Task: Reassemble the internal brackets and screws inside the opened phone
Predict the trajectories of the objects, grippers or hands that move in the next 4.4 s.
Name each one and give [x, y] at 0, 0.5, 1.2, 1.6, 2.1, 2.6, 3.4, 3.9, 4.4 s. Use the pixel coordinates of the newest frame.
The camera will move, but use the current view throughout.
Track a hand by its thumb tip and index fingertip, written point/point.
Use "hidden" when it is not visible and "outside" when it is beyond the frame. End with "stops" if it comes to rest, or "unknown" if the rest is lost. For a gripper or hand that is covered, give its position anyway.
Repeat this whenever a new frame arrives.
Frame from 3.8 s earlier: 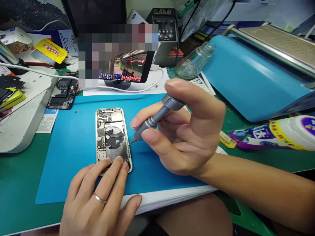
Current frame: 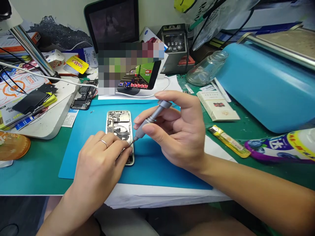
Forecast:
gray precision screwdriver with white rings: [151, 119] [151, 120] [149, 120] [151, 116] [151, 120] [140, 132] [136, 133] [135, 133] [134, 137]
left hand: [128, 146]/[127, 151] [129, 146]/[129, 150] [130, 146]/[129, 149] [129, 147]/[127, 145] [122, 163]/[126, 153] [123, 171]/[129, 157] [120, 170]/[128, 157] [120, 168]/[128, 157] [117, 169]/[128, 157]
right hand: [142, 128]/[156, 101] [142, 131]/[159, 101] [142, 130]/[156, 103] [143, 127]/[157, 96] [142, 131]/[156, 103] [138, 143]/[139, 115] [137, 145]/[130, 121] [137, 148]/[128, 127] [138, 148]/[127, 130]

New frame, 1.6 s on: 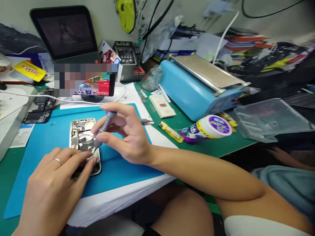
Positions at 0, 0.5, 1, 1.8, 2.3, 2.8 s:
gray precision screwdriver with white rings: [104, 128] [104, 133] [95, 146] [93, 146] [92, 147] [91, 151]
left hand: [95, 159]/[94, 157] [91, 177]/[93, 165] [93, 185]/[97, 168] [91, 185]/[97, 169] [90, 183]/[97, 168] [87, 185]/[97, 169]
right hand: [100, 139]/[104, 111] [100, 143]/[103, 118] [99, 155]/[86, 132] [98, 157]/[82, 138] [99, 159]/[79, 144] [99, 160]/[79, 148]

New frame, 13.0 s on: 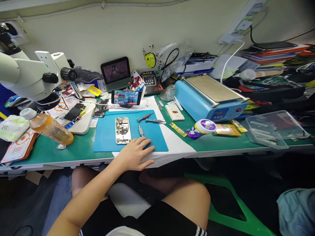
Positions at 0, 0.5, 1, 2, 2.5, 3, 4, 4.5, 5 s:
gray precision screwdriver with white rings: [141, 131] [141, 131] [141, 131] [141, 131] [141, 131] [141, 131] [140, 126] [155, 119] [157, 111]
left hand: [154, 160]/[156, 149] [152, 158]/[154, 148] [151, 162]/[154, 153] [126, 145]/[122, 120] unknown

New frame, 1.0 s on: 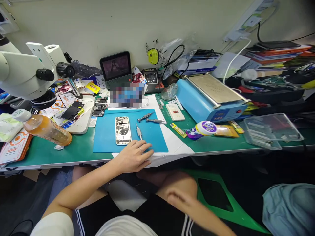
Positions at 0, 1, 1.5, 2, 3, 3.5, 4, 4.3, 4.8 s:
gray precision screwdriver with white rings: [139, 133] [139, 133] [139, 133] [139, 133] [142, 127] [157, 119] [159, 111] [149, 117] [141, 118]
left hand: [151, 162]/[154, 153] [126, 145]/[122, 120] unknown
right hand: [169, 187]/[166, 181] [145, 138]/[142, 130] [148, 135]/[145, 131] [147, 138]/[145, 133] [142, 127]/[138, 124] [151, 119]/[153, 117] [153, 115]/[165, 102] [146, 120]/[152, 110] [134, 121]/[134, 118]

